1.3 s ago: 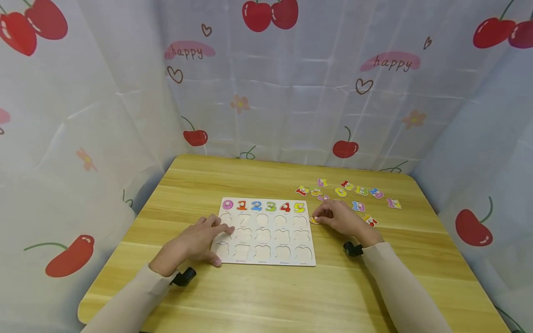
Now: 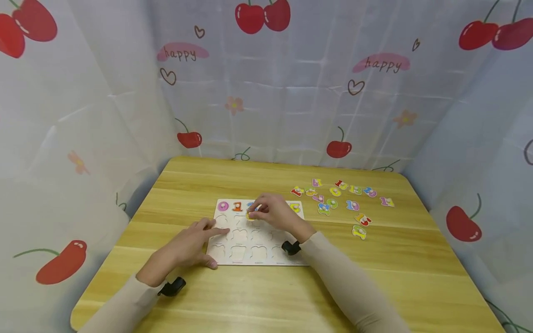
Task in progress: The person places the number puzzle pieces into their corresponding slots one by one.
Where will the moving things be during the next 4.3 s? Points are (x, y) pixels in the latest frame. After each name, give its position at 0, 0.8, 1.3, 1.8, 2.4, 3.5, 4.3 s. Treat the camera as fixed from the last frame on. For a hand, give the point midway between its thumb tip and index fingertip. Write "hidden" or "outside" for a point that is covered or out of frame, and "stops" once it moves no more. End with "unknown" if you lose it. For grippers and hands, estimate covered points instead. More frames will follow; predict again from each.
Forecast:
orange-yellow number 6 piece: (251, 217) (221, 221) stops
right hand: (251, 215) (223, 220) (222, 220) (223, 220) (247, 212) (318, 195) (319, 199)

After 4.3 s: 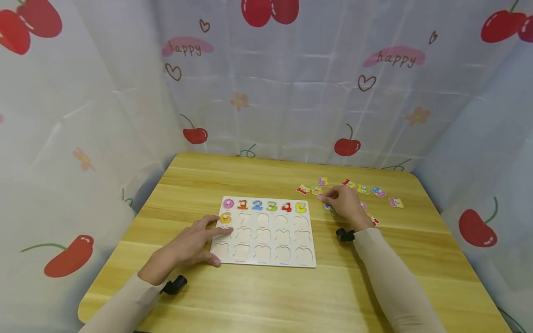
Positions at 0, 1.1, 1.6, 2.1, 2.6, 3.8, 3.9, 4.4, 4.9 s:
pink number 7 piece: (321, 197) (291, 202) (258, 214) (247, 218) stops
right hand: (325, 198) (295, 200) (261, 211) (250, 217) (248, 217) (308, 192) (317, 190) (339, 189) (344, 192)

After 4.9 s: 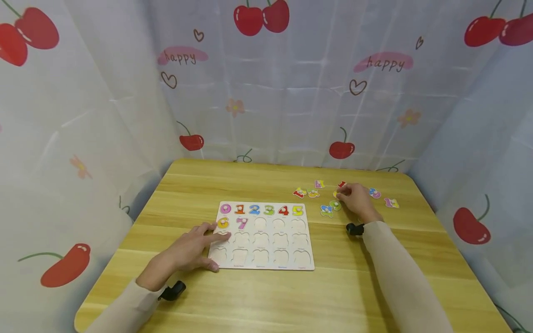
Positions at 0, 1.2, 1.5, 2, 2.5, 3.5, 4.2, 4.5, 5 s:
yellow number 8 piece: (337, 194) (307, 199) (283, 209) (260, 223) stops
right hand: (340, 194) (309, 199) (287, 210) (263, 224) (260, 224) (259, 224) (265, 225) (278, 216) (318, 199)

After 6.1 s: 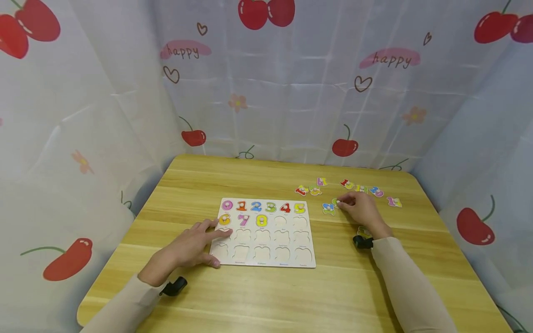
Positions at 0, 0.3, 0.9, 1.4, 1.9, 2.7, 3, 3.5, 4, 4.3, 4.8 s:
green number 9 piece: (336, 203) (336, 201) (317, 201) (288, 217) (279, 221) stops
right hand: (340, 202) (340, 200) (322, 202) (292, 218) (282, 223) (282, 222) (290, 219) (323, 204) (354, 200) (358, 203) (359, 204)

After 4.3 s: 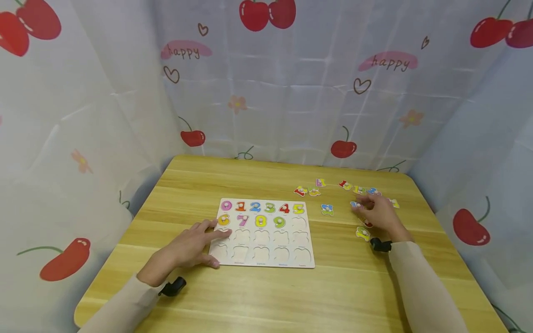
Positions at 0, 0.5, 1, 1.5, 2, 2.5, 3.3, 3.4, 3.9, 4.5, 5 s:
blue and pink number 10 piece: (355, 205) (354, 206) (346, 204) (324, 210) (303, 223) (299, 223) stops
right hand: (356, 204) (357, 205) (347, 204) (326, 210) (306, 223) (301, 223) (301, 223) (301, 223) (305, 210) (301, 191) (302, 192)

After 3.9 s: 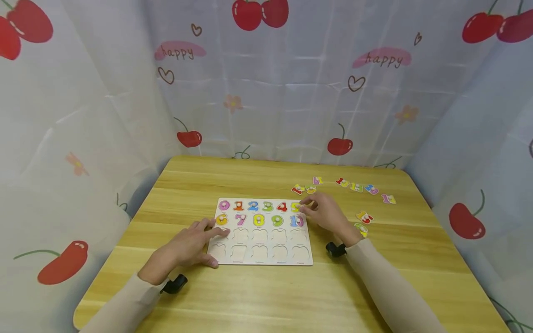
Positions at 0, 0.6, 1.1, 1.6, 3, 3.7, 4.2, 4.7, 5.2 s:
yellow and red number 11 piece: (298, 189) (297, 189) (297, 191) (293, 192) (221, 235) stops
right hand: (302, 208) (299, 190) (299, 190) (293, 192) (223, 233) (229, 234) (250, 226) (294, 206) (319, 206)

